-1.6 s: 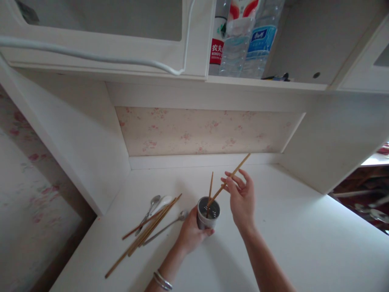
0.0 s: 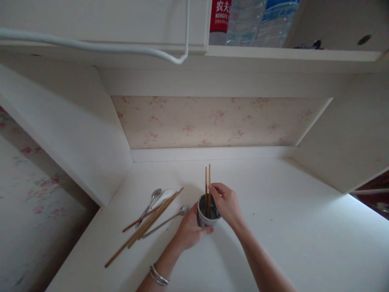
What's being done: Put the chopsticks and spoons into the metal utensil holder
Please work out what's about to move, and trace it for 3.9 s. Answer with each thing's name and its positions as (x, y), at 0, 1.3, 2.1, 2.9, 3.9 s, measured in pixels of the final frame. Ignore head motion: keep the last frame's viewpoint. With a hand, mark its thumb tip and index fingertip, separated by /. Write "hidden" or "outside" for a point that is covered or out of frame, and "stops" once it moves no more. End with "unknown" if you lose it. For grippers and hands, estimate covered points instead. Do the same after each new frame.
wooden chopstick: (137, 233) (137, 233) hidden (210, 179) (209, 188)
left hand: (215, 231)/(210, 204) (197, 226)/(195, 203) (156, 209)/(157, 212) (209, 161)/(204, 159) (213, 193)/(205, 182)
right hand: (210, 185)/(206, 189) (204, 225)/(208, 199) stops

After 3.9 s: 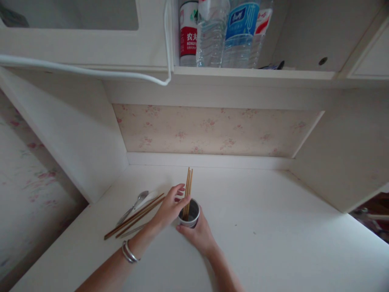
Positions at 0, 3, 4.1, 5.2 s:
wooden chopstick: hidden (194, 187) (189, 193) hidden
left hand: (189, 196)/(185, 186) (189, 228)/(187, 201) (191, 227)/(188, 199) (186, 235)/(181, 202)
right hand: (179, 227)/(188, 201) (190, 191)/(202, 186) (189, 193)/(189, 190) (199, 203)/(188, 203)

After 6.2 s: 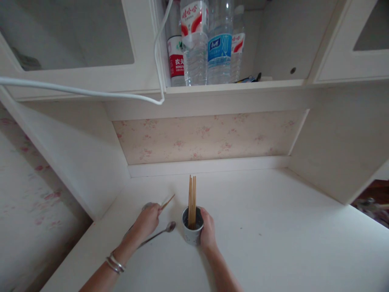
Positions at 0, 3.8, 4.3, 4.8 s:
perforated metal utensil holder: (193, 225) hidden (189, 223) (181, 225)
wooden chopstick: hidden (142, 239) (144, 230) (186, 208)
right hand: (203, 208)/(191, 209) (144, 236)/(143, 229) (141, 222)/(142, 223) (178, 209)/(194, 196)

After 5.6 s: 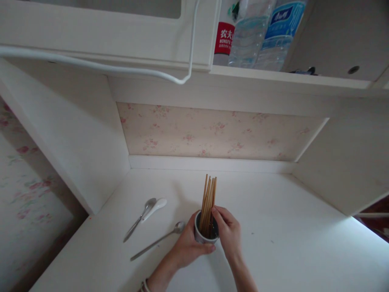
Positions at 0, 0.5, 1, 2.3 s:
long-handled metal spoon: (158, 241) (158, 241) (158, 241) (199, 199)

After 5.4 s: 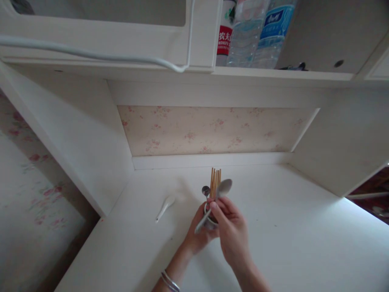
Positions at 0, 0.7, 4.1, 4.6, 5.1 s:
perforated metal utensil holder: hidden (214, 217) (254, 189) (260, 189) (268, 190)
short metal spoon: (213, 205) (225, 204) (278, 176) stops
right hand: (211, 203)/(213, 197) (223, 206)/(229, 202) (248, 188)/(257, 183) unknown

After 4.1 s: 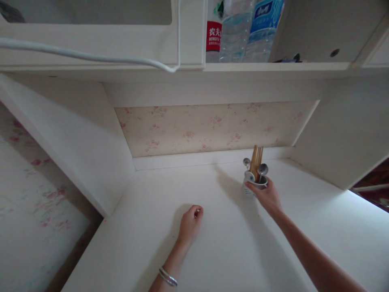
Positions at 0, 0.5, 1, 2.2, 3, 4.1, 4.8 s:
perforated metal utensil holder: (253, 185) (259, 185) (267, 185) stops
left hand: (201, 209)/(203, 210) (201, 210)/(204, 213) (201, 210)/(204, 212) (200, 209)/(203, 219) stops

